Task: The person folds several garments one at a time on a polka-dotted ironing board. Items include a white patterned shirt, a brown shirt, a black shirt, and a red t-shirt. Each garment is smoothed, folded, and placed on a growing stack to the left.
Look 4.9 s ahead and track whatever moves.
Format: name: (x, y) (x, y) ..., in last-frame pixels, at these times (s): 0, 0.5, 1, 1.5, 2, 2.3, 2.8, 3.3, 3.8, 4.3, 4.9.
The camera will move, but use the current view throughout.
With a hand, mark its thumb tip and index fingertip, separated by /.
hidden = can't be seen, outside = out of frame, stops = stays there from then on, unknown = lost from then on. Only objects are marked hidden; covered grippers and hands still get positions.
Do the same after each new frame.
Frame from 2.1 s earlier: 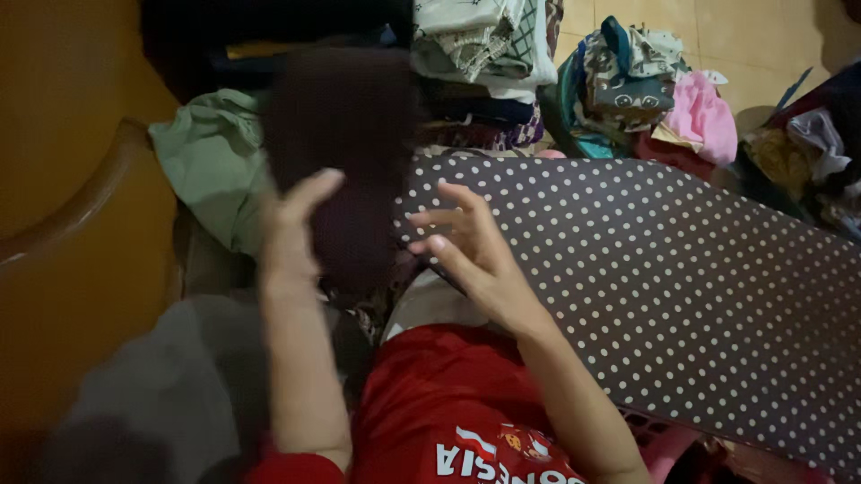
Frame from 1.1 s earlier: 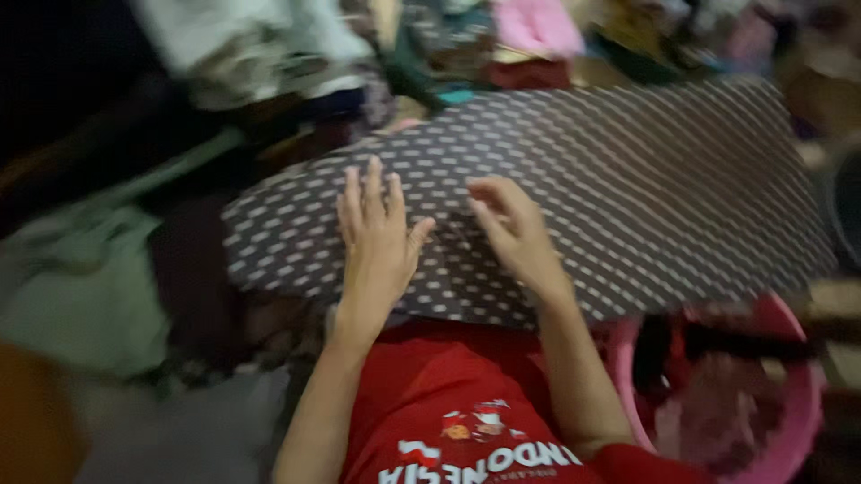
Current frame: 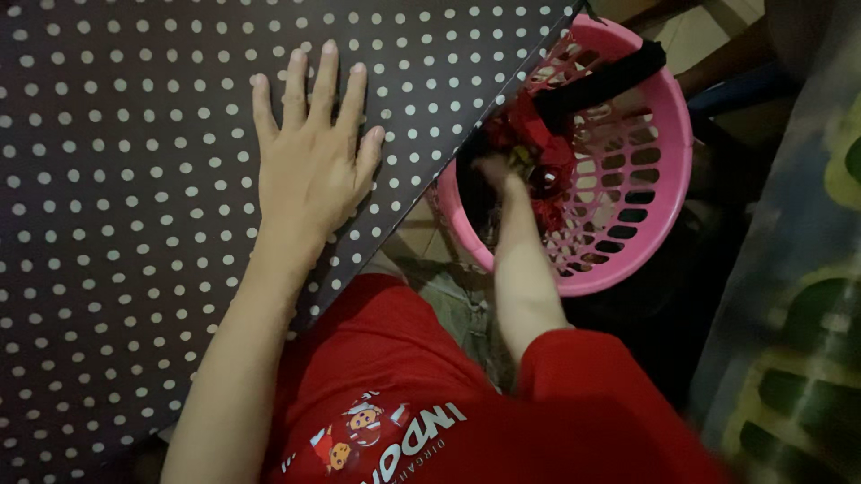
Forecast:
black shirt with light seams: (478, 181) (585, 114) (80, 326) outside hidden outside outside outside outside outside outside
left hand: (377, 129)/(355, 69) (363, 150)/(320, 71) outside outside outside (277, 413)/(257, 383) (132, 327)/(64, 309) outside outside outside outside
right hand: (469, 149)/(481, 144) (570, 4)/outside (235, 295)/(210, 216) outside outside (329, 310)/(262, 267) (428, 357)/(400, 330) (390, 387)/(331, 343) (328, 298)/(320, 271) (310, 271)/(284, 253) (255, 253)/(195, 225)

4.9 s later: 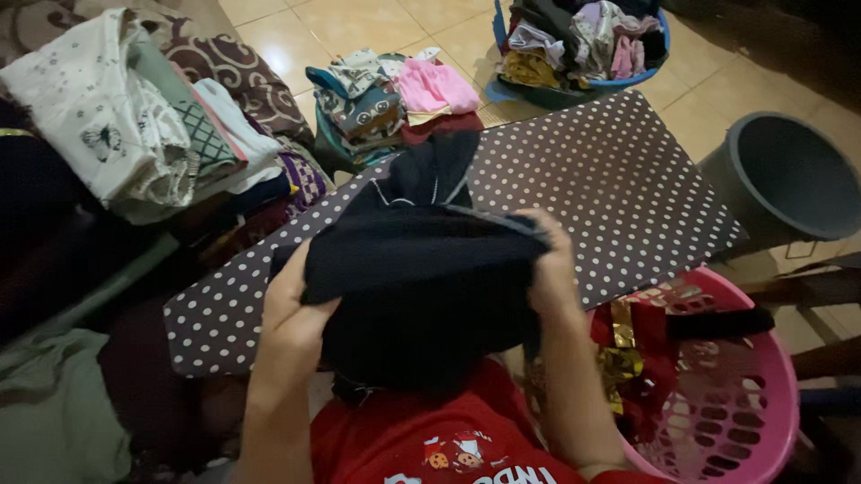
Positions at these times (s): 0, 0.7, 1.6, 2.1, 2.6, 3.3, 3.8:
black shirt with light seams: (420, 276) (430, 279) (439, 278) (446, 261) (424, 268) (415, 279) (409, 275)
left hand: (348, 298)/(345, 236) (368, 287)/(356, 240) (399, 332)/(411, 273) (392, 280)/(396, 259) (408, 256)/(407, 231) (338, 232)/(331, 232) (373, 259)/(347, 219)
right hand: (525, 242)/(509, 215) (533, 258)/(529, 256) (485, 283)/(475, 255) (534, 207)/(542, 160) (430, 292)/(414, 282) (587, 198)/(571, 210) (519, 220)/(511, 211)

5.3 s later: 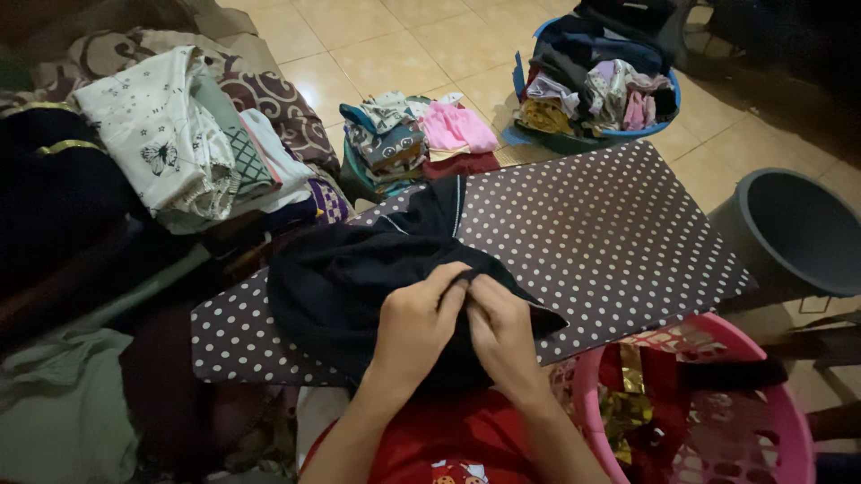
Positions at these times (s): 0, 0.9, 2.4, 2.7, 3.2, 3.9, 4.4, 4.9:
left hand: (458, 280)/(461, 263) (470, 328)/(452, 255) (478, 284)/(480, 268) (498, 304)/(505, 287) (504, 316)/(510, 296) (462, 281)/(474, 263) (475, 282)/(478, 271) (521, 299)/(524, 285)
right hand: (472, 299)/(462, 290) (483, 306)/(479, 302) (502, 312)/(491, 302) (505, 309)/(493, 302) (505, 299)/(498, 291) (601, 286)/(581, 295) (533, 276)/(535, 295) (497, 324)/(487, 315)

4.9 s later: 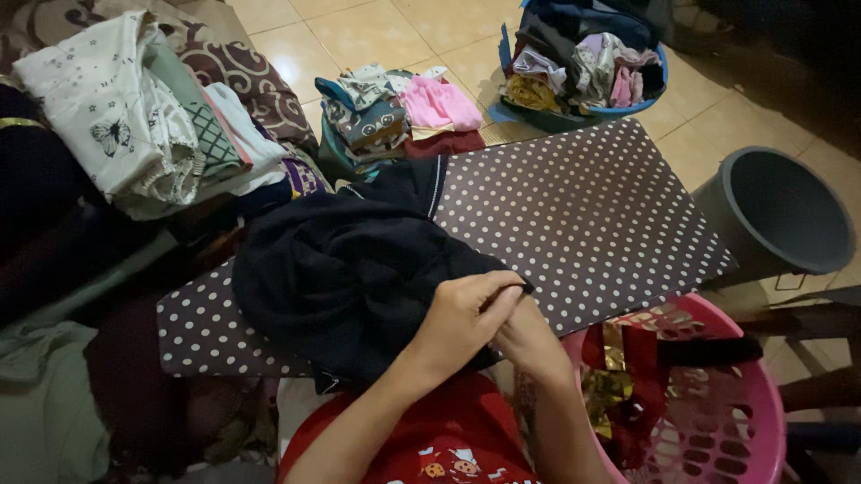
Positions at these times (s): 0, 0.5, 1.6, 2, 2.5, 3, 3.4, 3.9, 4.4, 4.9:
black shirt with light seams: (361, 272) (412, 273) (399, 271) (424, 270) (439, 266) (433, 262) (457, 251) (446, 274) (431, 269) (453, 267)
left hand: (514, 290)/(517, 275) (416, 282)/(421, 229) (236, 289)/(244, 275) (344, 253)/(355, 224) (370, 178)/(378, 164) (377, 162)/(371, 142) (381, 191)/(389, 177) (409, 168)/(414, 157) (372, 147)/(370, 132) (424, 269)/(417, 291)
right hand: (488, 313)/(478, 303) (652, 265)/(638, 242) (620, 224)/(612, 188) (515, 242)/(517, 225) (434, 368)/(437, 356) (504, 198)/(502, 220) (585, 170)/(572, 183) (457, 265)/(439, 250) (448, 249)/(450, 244) (460, 355)/(465, 333)

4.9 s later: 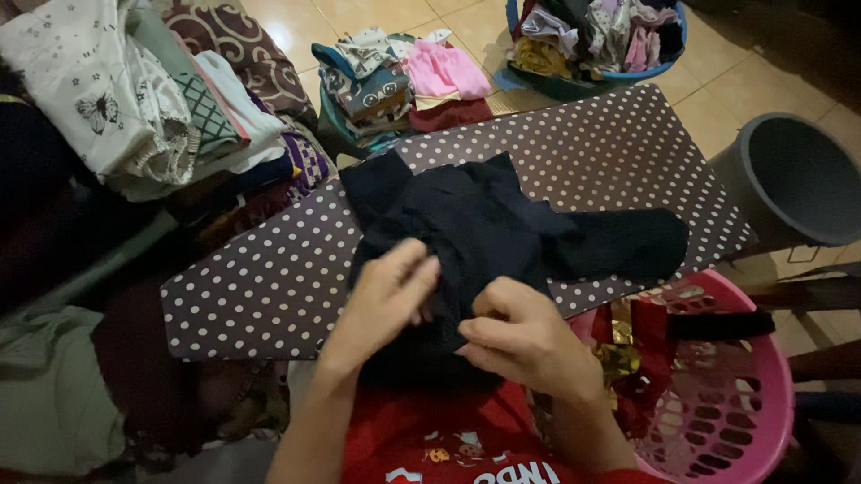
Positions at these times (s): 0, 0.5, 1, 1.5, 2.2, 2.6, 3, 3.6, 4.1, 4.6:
black shirt with light seams: (460, 255) (444, 255) (458, 261) (462, 239) (435, 245) (435, 239) (442, 246) (446, 254) (453, 254) (456, 252)
left hand: (429, 258)/(422, 281) (420, 269)/(406, 255) (404, 258)/(408, 239) (452, 275)/(460, 253) (250, 230)/(253, 205) (419, 243)/(418, 230) (378, 224)/(395, 230) (418, 248)/(421, 226) (420, 258)/(426, 230) (438, 270)/(447, 234)
right hand: (468, 348)/(473, 326) (460, 267)/(459, 248) (543, 223)/(536, 219) (446, 283)/(441, 267) (637, 186)/(620, 186) (447, 269)/(453, 248) (469, 261)/(467, 242) (507, 240)/(499, 233) (518, 223)/(518, 233) (519, 265)/(521, 264)

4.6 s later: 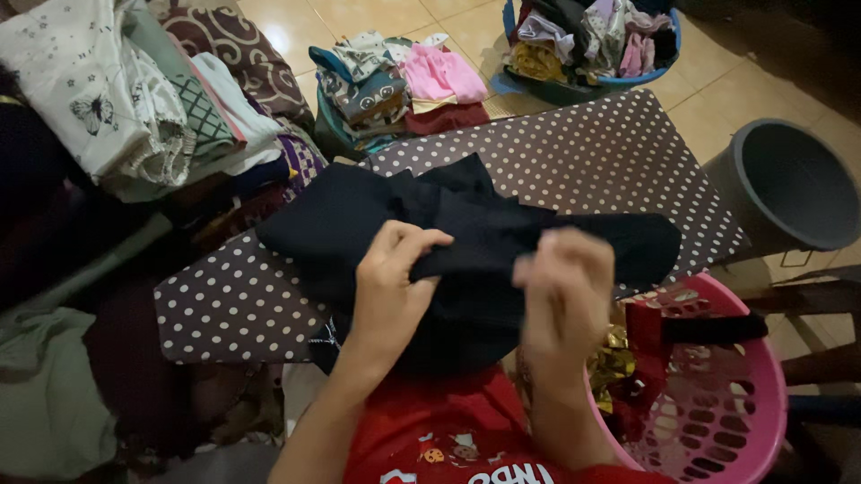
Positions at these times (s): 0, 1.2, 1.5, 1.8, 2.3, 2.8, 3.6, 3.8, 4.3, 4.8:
black shirt with light seams: (455, 255) (399, 242) (441, 257) (415, 251) (391, 243) (427, 250) (410, 238) (424, 244) (431, 249) (423, 238)
left hand: (437, 273)/(446, 238) (473, 256)/(484, 233) (448, 298)/(439, 209) (353, 265)/(339, 200) (456, 257)/(474, 228) (421, 234)/(436, 221) (447, 246)/(454, 241) (435, 241)/(448, 244) (414, 221)/(427, 219) (450, 264)/(450, 244)
right hand: (517, 268)/(518, 267) (484, 264)/(497, 234) (487, 251)/(490, 217) (604, 226)/(606, 211) (531, 256)/(534, 245) (480, 299)/(517, 292) (470, 271)/(483, 242) (465, 260)/(470, 237) (501, 229)/(492, 220) (505, 259)/(509, 240)

